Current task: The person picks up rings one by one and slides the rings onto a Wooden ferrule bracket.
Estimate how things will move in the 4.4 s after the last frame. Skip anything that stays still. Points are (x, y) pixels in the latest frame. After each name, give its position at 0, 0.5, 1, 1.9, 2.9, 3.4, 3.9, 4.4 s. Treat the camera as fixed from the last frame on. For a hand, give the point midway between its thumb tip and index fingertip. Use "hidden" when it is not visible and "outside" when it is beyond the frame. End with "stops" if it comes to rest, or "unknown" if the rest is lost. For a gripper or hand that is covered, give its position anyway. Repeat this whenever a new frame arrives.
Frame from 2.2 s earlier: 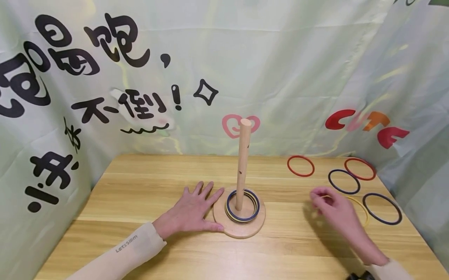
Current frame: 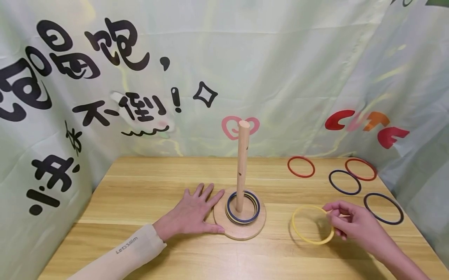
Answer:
yellow plastic ring: (313, 225) (301, 198) (286, 165) (250, 143) (244, 191) (244, 201) (244, 206) (243, 207)
right hand: (329, 214) (319, 190) (309, 155) (274, 136) (264, 186) (262, 197) stops

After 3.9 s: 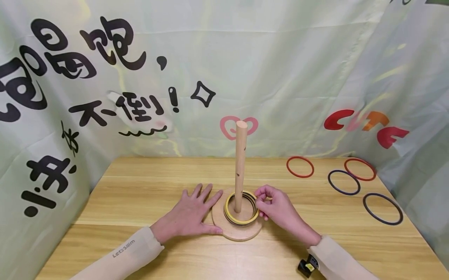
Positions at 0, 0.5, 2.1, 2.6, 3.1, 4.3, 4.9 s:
blue plastic ring: (383, 208) (383, 208) (382, 208) (374, 211) (366, 214) (299, 178) (281, 146)
right hand: (260, 201) (260, 200) (398, 202) unknown

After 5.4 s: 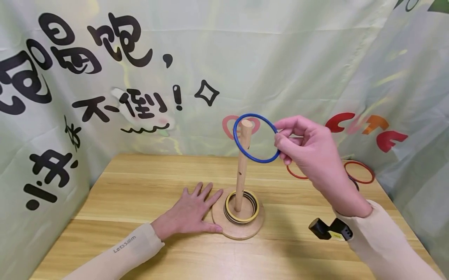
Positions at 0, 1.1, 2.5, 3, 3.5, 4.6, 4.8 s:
blue plastic ring: (257, 138) (244, 195) (242, 205) stops
red plastic ring: (300, 168) (300, 168) (300, 168) (300, 168) (298, 168) (273, 167) (275, 159)
right hand: (278, 134) (263, 191) (282, 184) (317, 162) (313, 172) (289, 165) (291, 156)

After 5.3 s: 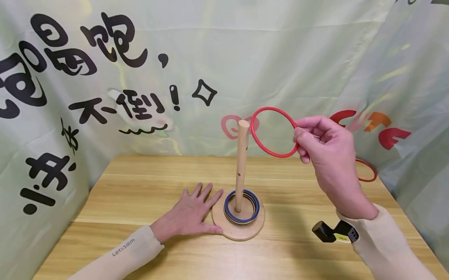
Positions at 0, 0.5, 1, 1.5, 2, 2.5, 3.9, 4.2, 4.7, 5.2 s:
red plastic ring: (275, 132) (251, 144) (237, 173) (242, 195) (242, 202) stops
blue plastic ring: (345, 183) (345, 183) (345, 183) (345, 183) (345, 183) (345, 183) (345, 183) (343, 183) (327, 193) (303, 197)
right hand: (297, 129) (275, 139) (259, 169) (261, 191) (261, 199) (261, 199) (362, 188) (360, 190) (345, 193) (319, 192)

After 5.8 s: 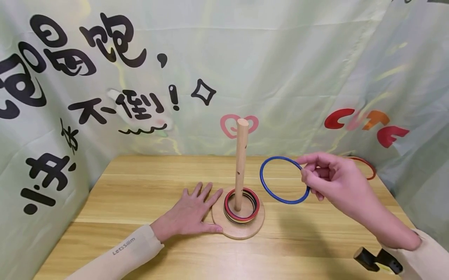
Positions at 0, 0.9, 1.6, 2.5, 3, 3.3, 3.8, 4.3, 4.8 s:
blue plastic ring: (285, 180) (249, 144) (242, 181) (242, 201) stops
right hand: (303, 170) (272, 137) (262, 175) (260, 197) (268, 192) (295, 184) (354, 173) (378, 174) (375, 183)

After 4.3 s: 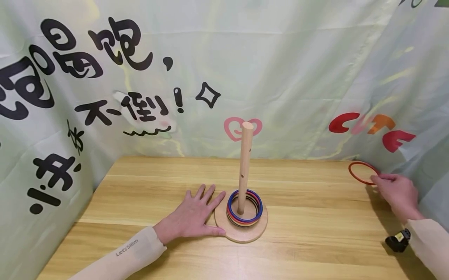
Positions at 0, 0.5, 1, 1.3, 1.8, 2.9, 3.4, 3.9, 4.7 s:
red plastic ring: (365, 173) (363, 172) (351, 185) (342, 188) (324, 185) (287, 147) (256, 143) (247, 168) hidden
right hand: (383, 179) (381, 188) (369, 191) (360, 189) (342, 182) (309, 140) (280, 136) (270, 163) unknown

